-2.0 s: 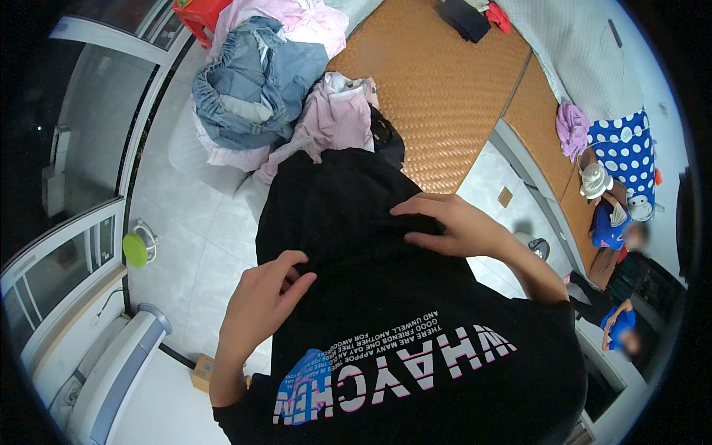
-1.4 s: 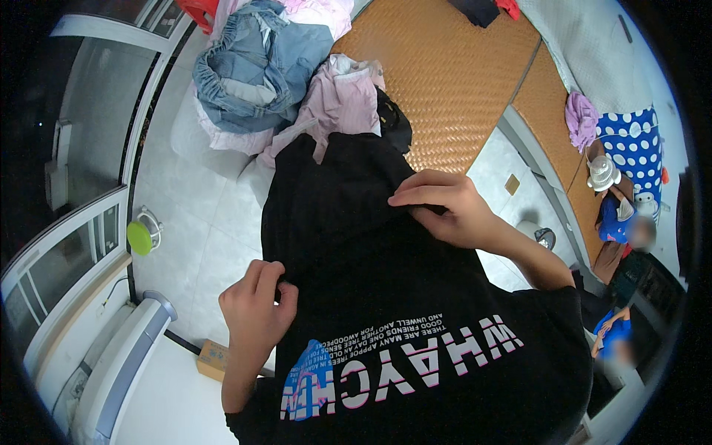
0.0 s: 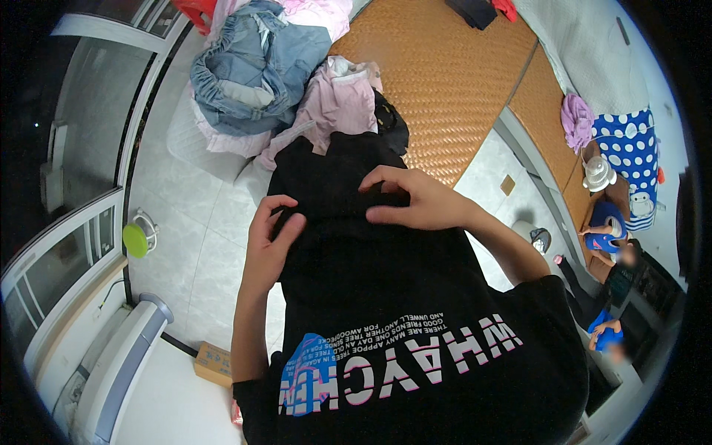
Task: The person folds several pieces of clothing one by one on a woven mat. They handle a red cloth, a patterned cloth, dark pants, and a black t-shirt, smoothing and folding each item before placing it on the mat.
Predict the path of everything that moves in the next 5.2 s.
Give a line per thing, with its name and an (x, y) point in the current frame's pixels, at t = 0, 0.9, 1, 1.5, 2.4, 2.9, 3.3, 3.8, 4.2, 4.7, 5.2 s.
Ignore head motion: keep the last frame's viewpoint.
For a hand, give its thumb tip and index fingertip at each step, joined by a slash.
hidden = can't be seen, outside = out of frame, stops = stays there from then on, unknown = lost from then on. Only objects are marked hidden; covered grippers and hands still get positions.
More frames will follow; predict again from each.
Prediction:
black shorts with cartoon print: (332, 184) (334, 189) (335, 191) (319, 184) (294, 113) (291, 134) (304, 131) (350, 199) (335, 179) (316, 178) (331, 137)
left hand: (302, 225)/(294, 206) (299, 223)/(300, 225) (300, 237)/(299, 229) (268, 218)/(265, 208) (242, 114)/(238, 100) (223, 122)/(218, 111) (218, 158)/(213, 139) (317, 230)/(330, 184) (294, 170)/(301, 155) (264, 155)/(260, 154) (238, 116)/(258, 100)
right hand: (373, 209)/(365, 189) (383, 211)/(384, 202) (387, 214)/(385, 202) (385, 177)/(378, 163) (322, 181)/(310, 151) (313, 201)/(319, 167) (337, 205)/(335, 195) (350, 314)/(344, 304) (360, 226)/(372, 212) (362, 170)/(375, 162) (394, 83)/(380, 86)

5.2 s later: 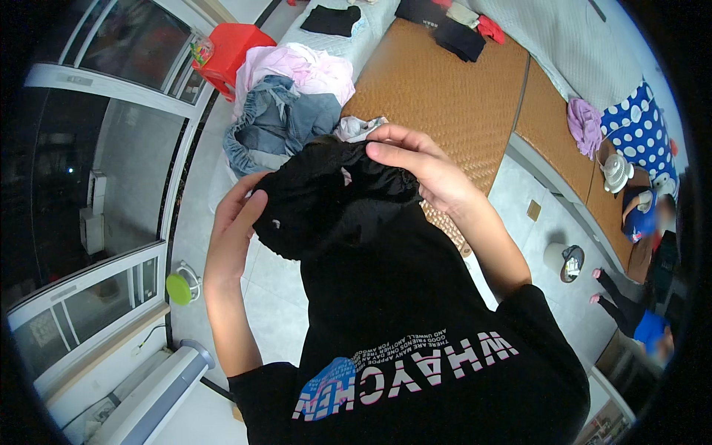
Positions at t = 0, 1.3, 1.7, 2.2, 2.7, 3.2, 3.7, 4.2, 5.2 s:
black shorts with cartoon print: (328, 198) (337, 199) (354, 178) (334, 187) (327, 194) (366, 239) (369, 221) (327, 118) (170, 9)
left hand: (261, 188)/(275, 175) (316, 193)/(301, 171) (313, 186)/(309, 176) (267, 208)/(271, 184) (258, 218)/(268, 199) (331, 316)/(334, 286) (366, 252)/(356, 207) (266, 105)/(260, 82) unknown
right hand: (366, 151)/(360, 153) (340, 172)/(336, 158) (368, 145)/(368, 124) (407, 138)/(380, 121) (387, 160)/(358, 147) (437, 271)/(402, 252) (398, 217)/(379, 206) (367, 45)/(351, 34) unknown

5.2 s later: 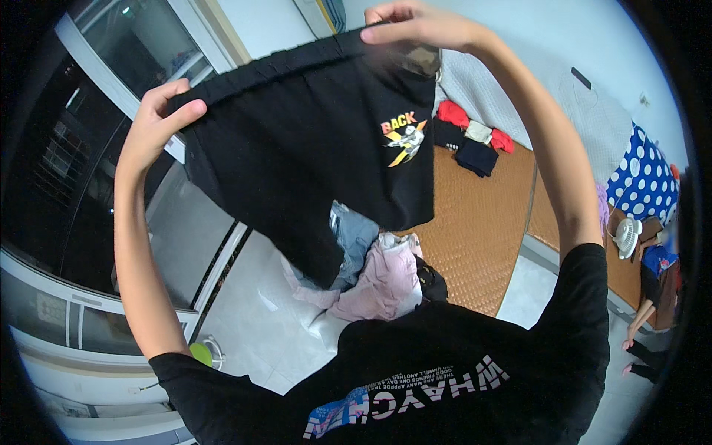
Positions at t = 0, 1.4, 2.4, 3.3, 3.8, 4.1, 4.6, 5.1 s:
black shorts with cartoon print: (311, 145) (308, 153) (292, 236) (316, 228) (313, 210) (307, 230) (310, 217) (303, 213)
left hand: (204, 102)/(188, 116) (218, 108)/(194, 123) (262, 153)/(255, 157) (303, 167)/(287, 176) (287, 165)/(268, 177) (300, 170)/(283, 180) (254, 170)/(246, 144) (232, 150)/(223, 135)
right hand: (363, 41)/(379, 51) (343, 57)/(341, 46) (304, 213)/(284, 208) (337, 236)/(338, 227) (341, 244)/(338, 240) (331, 254)/(332, 245) (362, 193)/(367, 155) (309, 205)/(313, 196)

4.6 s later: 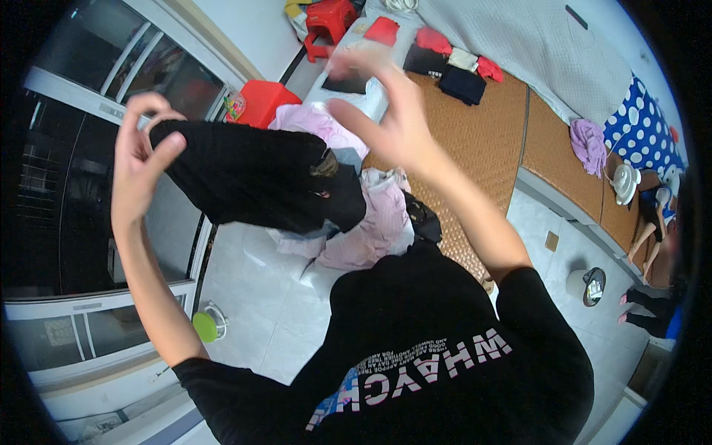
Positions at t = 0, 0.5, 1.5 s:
black shorts with cartoon print: (261, 176) (258, 171) (318, 139)
left hand: (183, 137)/(171, 109) (166, 119)/(153, 104) (282, 160)/(282, 158)
right hand: (320, 137)/(321, 89) (262, 161)/(268, 147) (285, 78)/(305, 82)

